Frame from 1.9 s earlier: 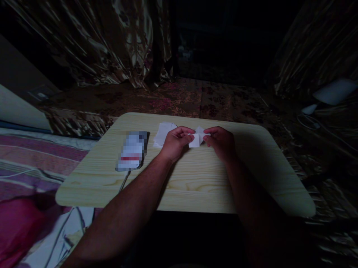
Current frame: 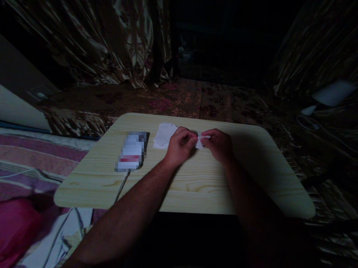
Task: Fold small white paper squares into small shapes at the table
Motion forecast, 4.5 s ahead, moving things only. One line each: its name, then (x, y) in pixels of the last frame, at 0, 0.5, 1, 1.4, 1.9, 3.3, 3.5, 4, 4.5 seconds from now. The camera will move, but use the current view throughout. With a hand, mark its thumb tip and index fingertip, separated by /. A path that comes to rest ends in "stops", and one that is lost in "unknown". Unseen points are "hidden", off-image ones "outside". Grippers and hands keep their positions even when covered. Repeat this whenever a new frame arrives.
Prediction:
small folded white paper: (200, 141) (199, 134) (198, 138) (199, 140) (200, 133) (193, 139) stops
left hand: (197, 139)/(197, 139) (198, 139)/(197, 135) (194, 137)/(195, 134) (195, 138)/(196, 135) (198, 137)/(195, 134) stops
right hand: (202, 140)/(202, 136) (203, 139)/(200, 134) (204, 138)/(203, 132) (202, 140)/(200, 137) (205, 137)/(203, 134) (198, 144)/(199, 142) (198, 144)/(198, 142) (199, 143)/(196, 143) (199, 143)/(195, 144)

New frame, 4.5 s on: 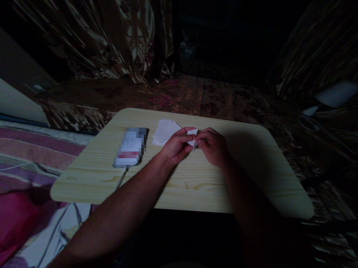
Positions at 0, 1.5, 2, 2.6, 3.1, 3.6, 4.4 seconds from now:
small folded white paper: (192, 137) (198, 138) (199, 138) (200, 141) stops
left hand: (195, 137)/(195, 129) (197, 135)/(197, 132) (198, 137)/(199, 136) (197, 139)/(198, 140) (197, 140)/(198, 140) stops
right hand: (199, 141)/(196, 141) (202, 136)/(202, 135) (202, 136)/(202, 136) (203, 137)/(202, 139) (204, 138)/(201, 140) stops

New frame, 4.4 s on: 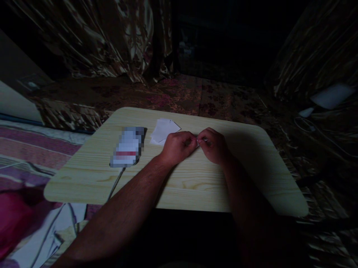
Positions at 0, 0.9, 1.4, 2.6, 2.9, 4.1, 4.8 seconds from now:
left hand: (196, 142)/(196, 142) (198, 138)/(196, 136) (197, 137)/(194, 132) (198, 137)/(193, 135) stops

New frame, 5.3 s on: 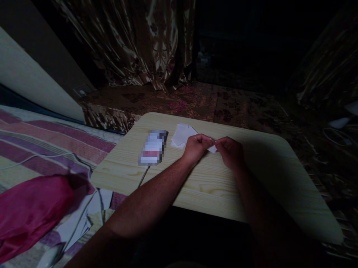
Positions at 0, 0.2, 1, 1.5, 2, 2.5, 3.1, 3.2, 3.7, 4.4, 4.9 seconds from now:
left hand: (215, 142)/(212, 142) (215, 141)/(212, 142) (215, 141)/(211, 143) (215, 141)/(211, 144) (216, 146)/(209, 148) (216, 147)/(210, 150) (216, 147)/(212, 148) (217, 149)/(213, 147) (215, 142)/(211, 144) (218, 146)/(212, 148) (219, 147)/(212, 148)

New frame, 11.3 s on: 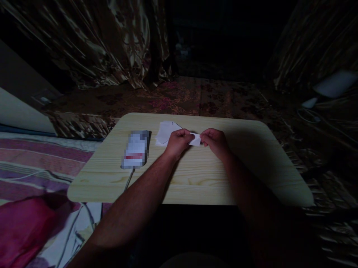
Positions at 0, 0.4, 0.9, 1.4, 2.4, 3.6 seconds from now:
left hand: (195, 136)/(191, 138) (194, 135)/(192, 129) (195, 136)/(193, 132) (195, 137)/(192, 134) stops
right hand: (201, 136)/(201, 137) (196, 140)/(198, 130) (202, 133)/(203, 134) (196, 139)/(201, 132) (201, 135)/(201, 124) (203, 137)/(201, 135)

